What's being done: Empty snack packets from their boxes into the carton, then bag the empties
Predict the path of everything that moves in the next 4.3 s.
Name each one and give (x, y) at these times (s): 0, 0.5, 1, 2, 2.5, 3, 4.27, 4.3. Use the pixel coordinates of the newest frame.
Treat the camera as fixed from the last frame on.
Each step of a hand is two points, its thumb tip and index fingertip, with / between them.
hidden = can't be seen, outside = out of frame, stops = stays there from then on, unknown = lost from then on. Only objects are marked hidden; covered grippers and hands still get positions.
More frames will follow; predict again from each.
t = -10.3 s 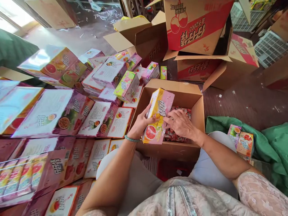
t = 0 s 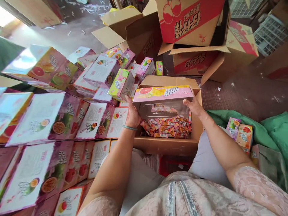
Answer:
pink and yellow grapefruit snack box: (164, 102) (199, 87) (247, 162) hidden hidden hidden hidden hidden
purple passion fruit snack box: hidden hidden hidden outside outside outside (156, 117) (158, 113)
right hand: (182, 101)/(180, 89) (234, 96)/(224, 90) (262, 171)/(265, 172) unknown

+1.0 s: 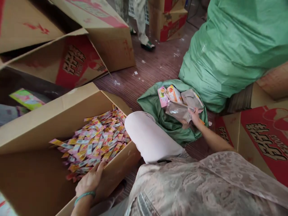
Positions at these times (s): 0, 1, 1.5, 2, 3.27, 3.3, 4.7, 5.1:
purple passion fruit snack box: hidden outside outside hidden outside outside hidden (25, 180)
left hand: (102, 165)/(105, 163) outside outside outside unknown

